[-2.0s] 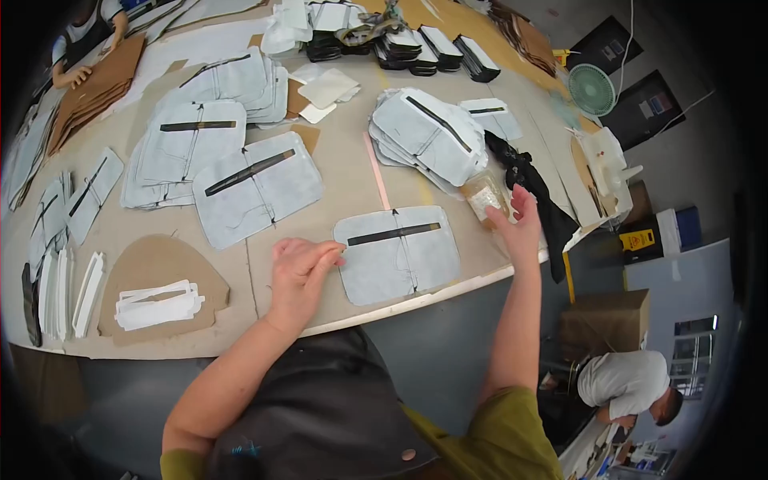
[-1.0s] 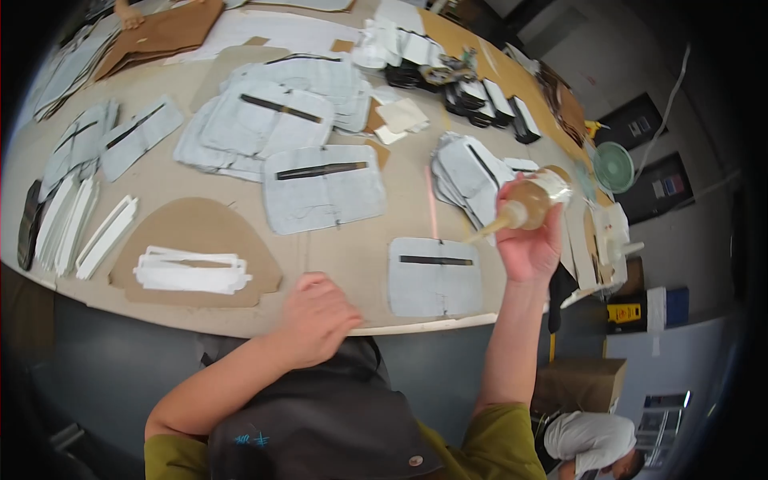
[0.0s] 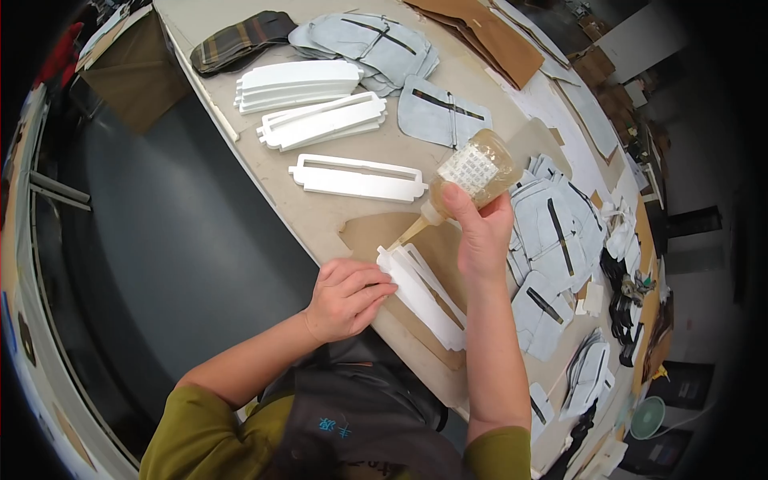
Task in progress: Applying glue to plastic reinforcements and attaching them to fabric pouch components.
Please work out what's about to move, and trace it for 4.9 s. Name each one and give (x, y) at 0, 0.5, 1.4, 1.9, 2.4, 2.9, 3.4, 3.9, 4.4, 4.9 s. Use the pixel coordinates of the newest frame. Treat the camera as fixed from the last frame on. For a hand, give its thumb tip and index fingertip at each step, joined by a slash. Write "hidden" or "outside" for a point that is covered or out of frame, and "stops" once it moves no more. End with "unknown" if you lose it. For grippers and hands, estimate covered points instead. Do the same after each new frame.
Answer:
glue squeeze bottle: (470, 176) (454, 175) (461, 182) (472, 203) (487, 232) (509, 262) (529, 244) (500, 231) (491, 214) (507, 229)
left hand: (376, 297)/(392, 288) (378, 299)/(392, 289) (377, 299)/(391, 290) (372, 298)/(388, 288) (368, 295)/(383, 286) (361, 292)/(377, 283) (373, 299)/(388, 287) (378, 300)/(391, 287) (376, 300)/(390, 289) (372, 298)/(389, 286)
right hand: (452, 184)/(472, 161) (426, 188)/(451, 164) (438, 197)/(461, 170) (452, 220)/(468, 191) (468, 251)/(483, 219) (493, 284)/(505, 249) (505, 259)/(531, 209) (451, 243)/(501, 195) (449, 233)/(477, 193) (475, 246)/(492, 220)

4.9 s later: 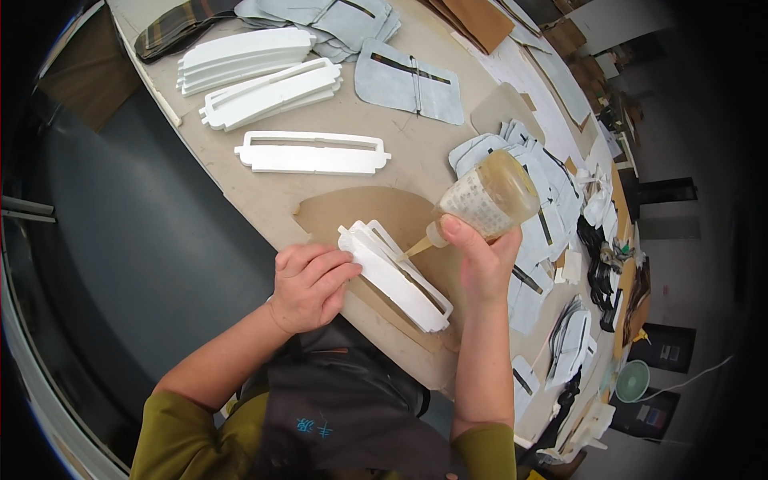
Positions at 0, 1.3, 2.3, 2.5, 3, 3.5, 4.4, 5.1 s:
glue squeeze bottle: (484, 200) (530, 284) (427, 190) (429, 188) (436, 193) (465, 227) (611, 386) (557, 398)
left hand: (339, 283)/(356, 269) (350, 275)/(350, 264) (330, 250)/(351, 233) (329, 253)/(353, 229) (333, 254)/(354, 231) (327, 250)/(348, 230) (371, 303)/(383, 295) (399, 309)/(403, 308)
right hand: (448, 221)/(467, 191) (501, 290)/(518, 259) (386, 209)/(414, 175) (395, 212)/(422, 174) (404, 215)/(430, 174) (429, 249)/(452, 207) (620, 393)/(612, 361) (549, 397)/(569, 387)

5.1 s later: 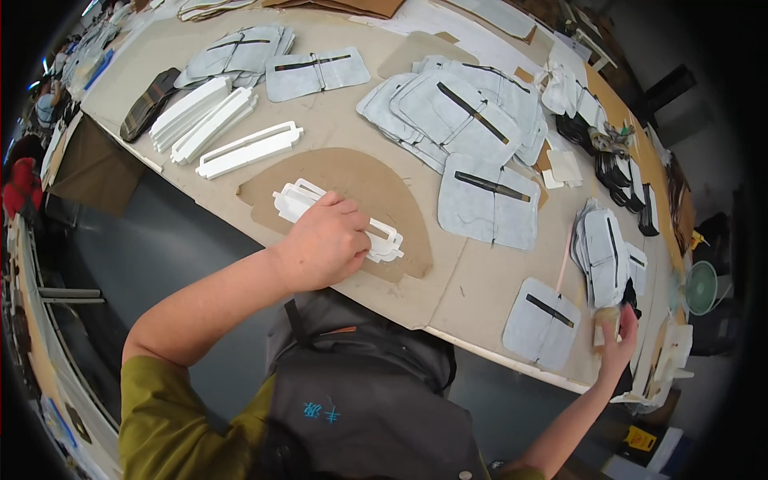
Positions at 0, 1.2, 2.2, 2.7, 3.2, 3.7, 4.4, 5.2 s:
white slotted plastic reinforcement: (340, 224) (445, 178) (557, 317) (577, 294) (552, 293) (551, 317) (553, 317) (535, 305)
left hand: (355, 255)/(358, 253) (412, 162)/(418, 162) (522, 282)/(513, 283) (519, 321)/(522, 303) (500, 387)/(513, 378) (532, 261)/(524, 271) (524, 289)/(516, 287) (511, 280)/(499, 281)
right hand: (602, 327)/(623, 308) (507, 255)/(541, 231) (592, 344)/(591, 340) (608, 342)/(608, 322) (583, 331)/(582, 320) (595, 343)/(587, 319) (591, 337)/(585, 319) (563, 320)/(565, 320)

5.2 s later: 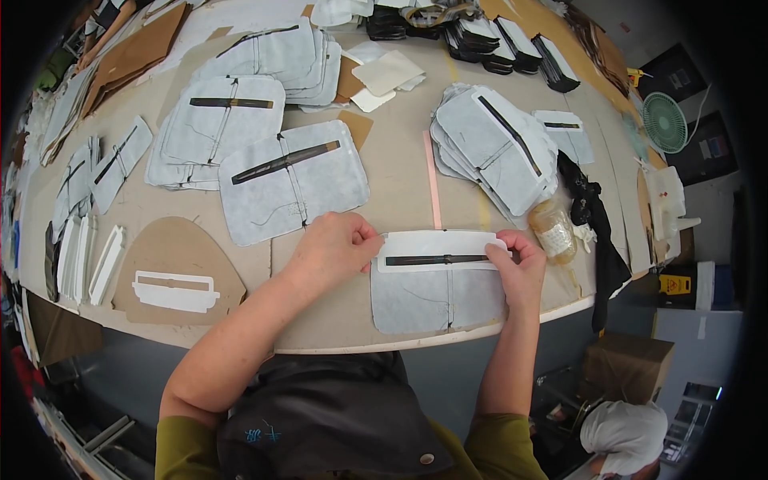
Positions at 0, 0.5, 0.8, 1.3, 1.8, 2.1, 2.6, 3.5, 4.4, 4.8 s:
white slotted plastic reinforcement: (439, 248) (433, 250) (433, 249) (433, 250) (439, 249) (437, 250) (438, 249) (433, 248) (444, 243) (456, 241)
left hand: (377, 243)/(367, 249) (372, 246)/(363, 251) (371, 242)/(362, 245) (372, 244)/(364, 245) (377, 246)/(370, 245) (374, 246)/(368, 249) (375, 246)/(367, 244) (365, 258)/(394, 238) (429, 265)/(457, 246) (431, 263)/(454, 242)

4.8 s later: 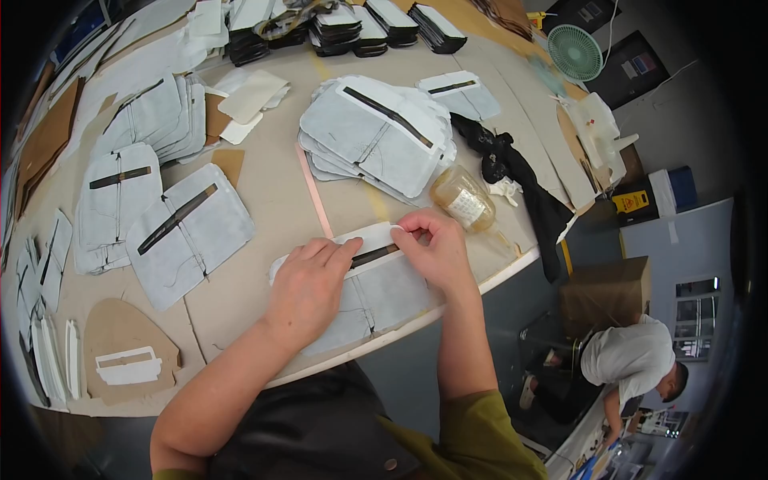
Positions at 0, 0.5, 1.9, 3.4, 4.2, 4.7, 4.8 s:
white slotted plastic reinforcement: (360, 242) (362, 241) (340, 255) stops
left hand: (339, 273)/(355, 245) (359, 266)/(368, 241) (361, 271)/(374, 247) (358, 271)/(369, 250) (332, 310)/(340, 285) (336, 314)/(341, 286) (328, 317)/(330, 288)
right hand: (395, 234)/(401, 232) (405, 235)/(409, 233) (412, 247)/(418, 232) (403, 259)/(406, 244) (404, 260)/(411, 243) (355, 278)/(351, 264) (355, 276)/(351, 263)

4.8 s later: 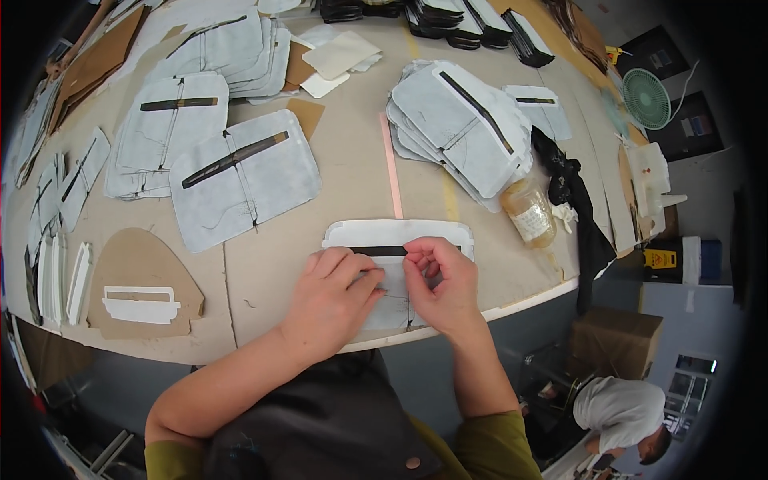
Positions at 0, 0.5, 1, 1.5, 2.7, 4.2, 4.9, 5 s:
white slotted plastic reinforcement: (397, 238) (397, 239) (397, 238) (396, 237) (395, 238) (414, 237) (398, 239) (398, 241)
left hand: (371, 297)/(383, 268) (339, 295)/(348, 274) (337, 286)/(351, 256) (370, 298)/(380, 249) (364, 327)/(365, 271) (336, 276)/(336, 217) (333, 278)/(341, 240) (332, 277)/(340, 240)
right hand: (408, 262)/(410, 248) (402, 259)/(409, 246) (401, 261)/(407, 245) (406, 242)/(408, 228) (419, 256)/(422, 245) (355, 242)/(353, 234) (430, 227)/(435, 210) (436, 230)/(444, 204)

